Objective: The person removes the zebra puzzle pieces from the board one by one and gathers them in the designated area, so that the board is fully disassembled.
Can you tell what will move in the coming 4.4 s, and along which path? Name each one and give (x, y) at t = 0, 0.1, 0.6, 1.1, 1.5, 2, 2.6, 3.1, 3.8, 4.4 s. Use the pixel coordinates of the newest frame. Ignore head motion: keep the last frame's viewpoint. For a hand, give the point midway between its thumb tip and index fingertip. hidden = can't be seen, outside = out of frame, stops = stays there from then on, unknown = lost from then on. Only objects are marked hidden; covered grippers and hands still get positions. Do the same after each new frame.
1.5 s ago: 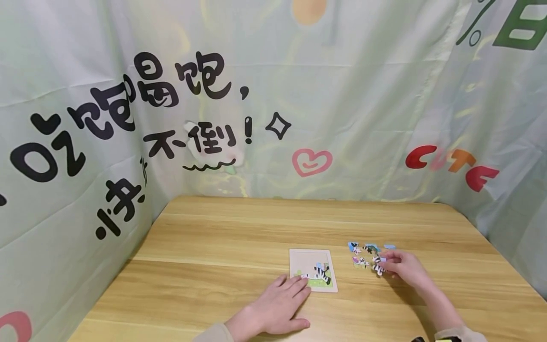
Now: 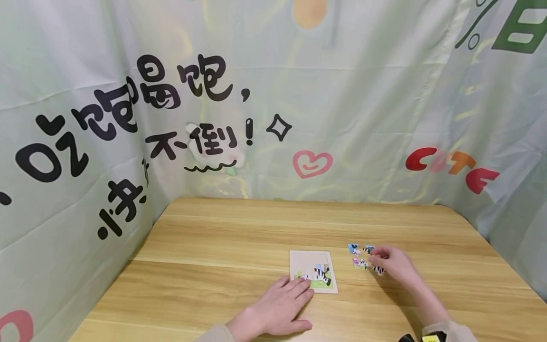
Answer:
zebra puzzle piece with rump and sky: (322, 271) (322, 271) (322, 271) (321, 271) (322, 270) (323, 268) (341, 265) (371, 266) (397, 269) (396, 269)
right hand: (376, 259) (369, 258) (336, 264) (330, 273) (332, 273) (331, 268) (349, 264) (381, 267) (408, 267) (407, 266)

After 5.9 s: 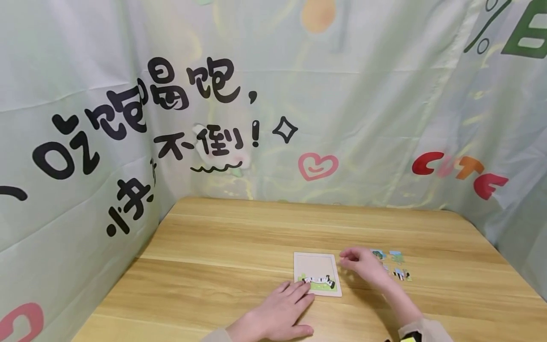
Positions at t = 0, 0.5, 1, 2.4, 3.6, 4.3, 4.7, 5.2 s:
green corner puzzle piece with hoof: (304, 279) (304, 279) (309, 279) (308, 276) (330, 271) (370, 279) (368, 284) (366, 282)
right hand: (345, 262) (315, 275) (315, 282) (315, 282) (336, 272) (378, 281) (376, 284) (372, 287)

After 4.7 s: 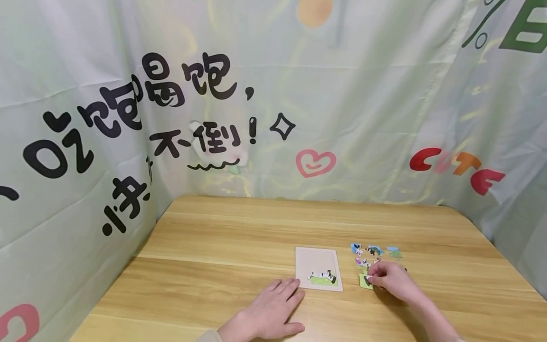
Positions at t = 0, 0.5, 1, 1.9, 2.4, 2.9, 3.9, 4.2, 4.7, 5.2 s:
zebra puzzle piece with legs and grass: (319, 278) (319, 278) (319, 278) (319, 278) (319, 278) (317, 279) (319, 278) (325, 273) (355, 275) (386, 282)
right hand: (374, 281) (369, 283) (371, 283) (334, 270) (326, 280) (327, 284) (327, 279) (332, 274) (362, 277) (393, 283)

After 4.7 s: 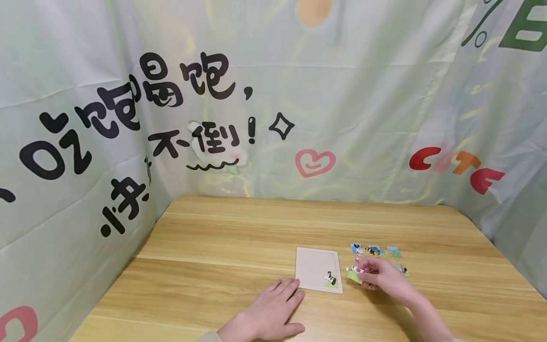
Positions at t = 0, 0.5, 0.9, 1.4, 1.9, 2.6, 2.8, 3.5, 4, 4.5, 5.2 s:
zebra puzzle piece with legs and grass: (355, 275) (385, 282) stops
zebra corner puzzle piece with hind leg: (331, 279) (331, 279) (331, 279) (331, 279) (331, 279) (331, 279) (331, 279) (331, 279) (331, 280) (341, 275) (388, 276)
right hand: (362, 277) (393, 283) (395, 283) (394, 283) (391, 282) (350, 271) (342, 273) (338, 285) (339, 283) (349, 275) (399, 278)

